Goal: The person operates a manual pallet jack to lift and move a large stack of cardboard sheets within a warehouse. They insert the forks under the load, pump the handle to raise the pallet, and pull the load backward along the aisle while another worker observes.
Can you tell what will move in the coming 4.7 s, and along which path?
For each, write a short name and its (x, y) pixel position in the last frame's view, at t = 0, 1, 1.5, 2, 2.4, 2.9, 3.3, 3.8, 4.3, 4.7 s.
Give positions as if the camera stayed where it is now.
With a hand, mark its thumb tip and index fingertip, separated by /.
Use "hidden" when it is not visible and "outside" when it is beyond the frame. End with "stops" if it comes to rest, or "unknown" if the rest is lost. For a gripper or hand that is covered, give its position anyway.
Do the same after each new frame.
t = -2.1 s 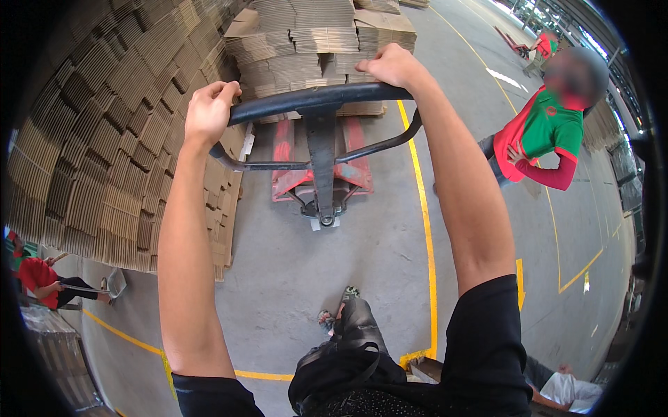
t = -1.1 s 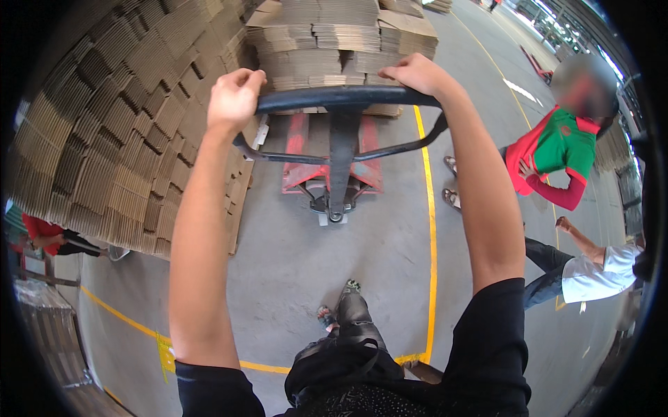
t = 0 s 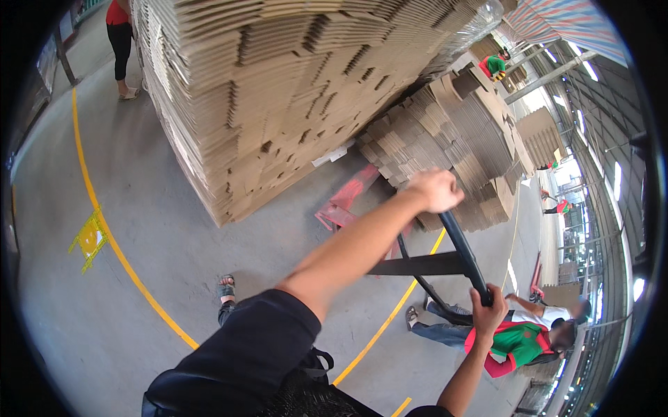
red pallet jack with black handle: (360, 229) (415, 252) (454, 305) (442, 288) (452, 286) (479, 297) (486, 296) (503, 290) (497, 279) (491, 275)
left hand: (460, 196)/(450, 195) (460, 198)/(454, 210) (405, 192)/(406, 199) (346, 190)/(358, 193) (333, 283)/(351, 277) (382, 373)/(390, 366) (376, 386)/(380, 377) (520, 264)/(519, 258) (488, 250)/(485, 235) (484, 250)/(478, 233)
right hand: (478, 291)/(488, 288) (513, 296)/(507, 302) (496, 303)/(495, 309) (470, 322)/(480, 312) (472, 343)/(475, 324) (468, 363)/(464, 357) (472, 360)/(468, 351) (502, 299)/(505, 284) (498, 298)/(497, 282) (496, 297)/(496, 281)

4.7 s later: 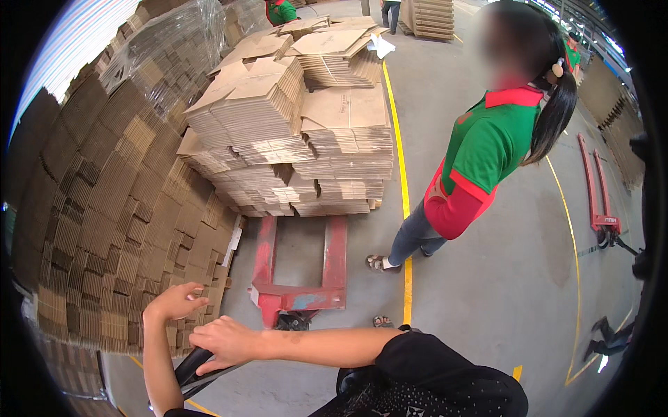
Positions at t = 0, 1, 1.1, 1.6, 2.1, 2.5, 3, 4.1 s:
red pallet jack with black handle: (290, 300) (282, 303) (284, 304) (250, 335) (207, 365) (199, 364) (205, 353) (207, 369)
left hand: (204, 300)/(197, 284) (208, 299)/(204, 285) (208, 300)/(204, 284) (210, 336)/(205, 314) (189, 356)/(182, 336) (218, 340)/(214, 320) (215, 314)/(214, 291) (222, 321)/(222, 291)
right hand: (203, 372)/(202, 346) (207, 365)/(202, 340) (206, 367)/(202, 341) (209, 396)/(203, 376) (200, 411)/(196, 396) (205, 381)/(207, 364) (204, 373)/(214, 346) (210, 368)/(226, 341)

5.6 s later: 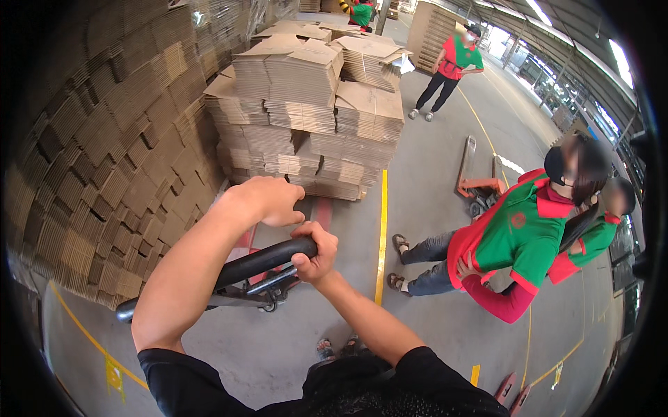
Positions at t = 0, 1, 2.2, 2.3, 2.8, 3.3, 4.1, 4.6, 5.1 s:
red pallet jack with black handle: (261, 276) (259, 279) (267, 276) (267, 275) (278, 273) (274, 273) (276, 272) (267, 281) (260, 295)
left hand: (297, 220)/(294, 199) (298, 223)/(298, 201) (300, 222)/(297, 200) (299, 222)/(297, 200) (297, 222)/(295, 200) (296, 221)/(295, 200) (297, 222)/(294, 201) (299, 230)/(297, 206) (293, 249)/(290, 221)
right hand: (288, 257)/(297, 235) (290, 255)/(298, 235) (291, 259)/(295, 236) (291, 260)/(295, 235) (290, 263)/(293, 237) (285, 247)/(294, 240) (294, 247)/(296, 242) (292, 255)/(297, 248) (289, 269)/(292, 264)

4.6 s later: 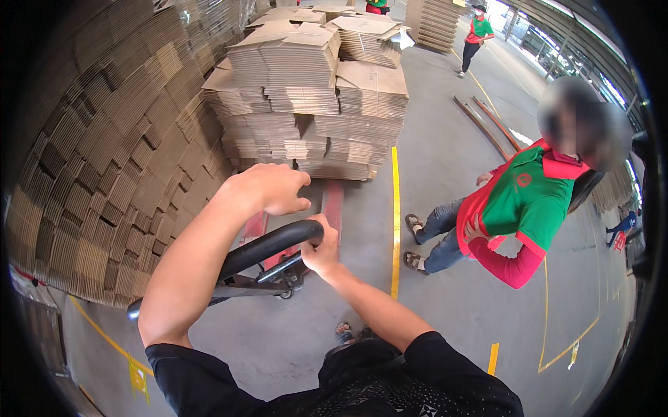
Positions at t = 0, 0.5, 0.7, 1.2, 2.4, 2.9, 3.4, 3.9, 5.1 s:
red pallet jack with black handle: (277, 262) (271, 276) (269, 282) (271, 286) (276, 271) (284, 263) (322, 261) (353, 251) (314, 279)
pallet of bundled flat cardboard: (308, 100) (308, 100) (308, 100) (308, 100) (308, 100) (308, 100) (308, 100) (381, 92) (317, 116)
left hand: (304, 206)/(301, 183) (299, 225)/(295, 198) (297, 233)/(294, 204) (300, 239)/(296, 210) (297, 225)/(294, 199) (208, 208)/(198, 166) (198, 334)/(206, 316) (305, 374)/(313, 376) (254, 390)/(263, 398)
right hand: (301, 233)/(305, 226) (299, 248)/(300, 242) (299, 253)/(300, 248) (302, 259)/(302, 254) (296, 248)/(299, 242) (305, 232)/(305, 227) (327, 247)/(330, 247) (384, 260)/(384, 271) (402, 317)/(404, 328)

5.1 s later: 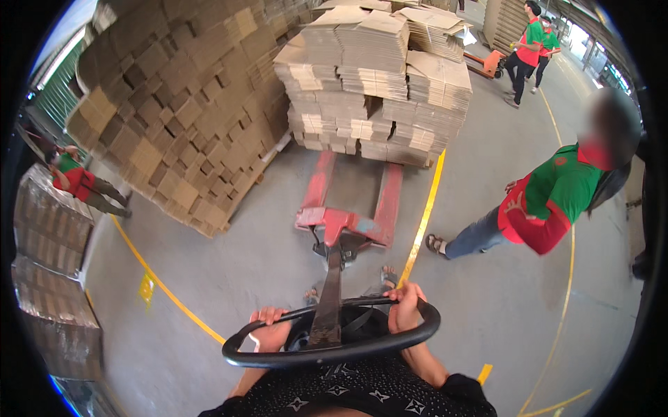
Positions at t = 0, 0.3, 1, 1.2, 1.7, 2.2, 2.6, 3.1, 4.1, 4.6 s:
red pallet jack with black handle: (340, 225) (296, 242) (281, 296) (270, 311) (227, 306) (219, 321) (260, 328) (265, 344) (260, 335) (257, 337)
pallet of bundled flat cardboard: (373, 89) (330, 96) (311, 140) (311, 146) (288, 142) (266, 160) (307, 157) (318, 170) (310, 167) (310, 167)
left hand: (255, 314)/(260, 323) (232, 298)/(236, 309) (217, 311)/(220, 319) (201, 282)/(205, 288) (174, 223)/(194, 226) (137, 302)/(156, 300) (183, 369)/(182, 360) (209, 309)/(200, 288) (203, 315)/(213, 301) (199, 300)/(205, 284)
right hand: (405, 282)/(404, 294) (381, 336)/(372, 345) (321, 382)/(311, 388) (259, 370)/(262, 374) (213, 370)/(224, 375) (269, 400)/(277, 400) (304, 377)/(309, 379) (276, 378)/(283, 382) (228, 387)/(235, 390) (228, 386)/(231, 389)

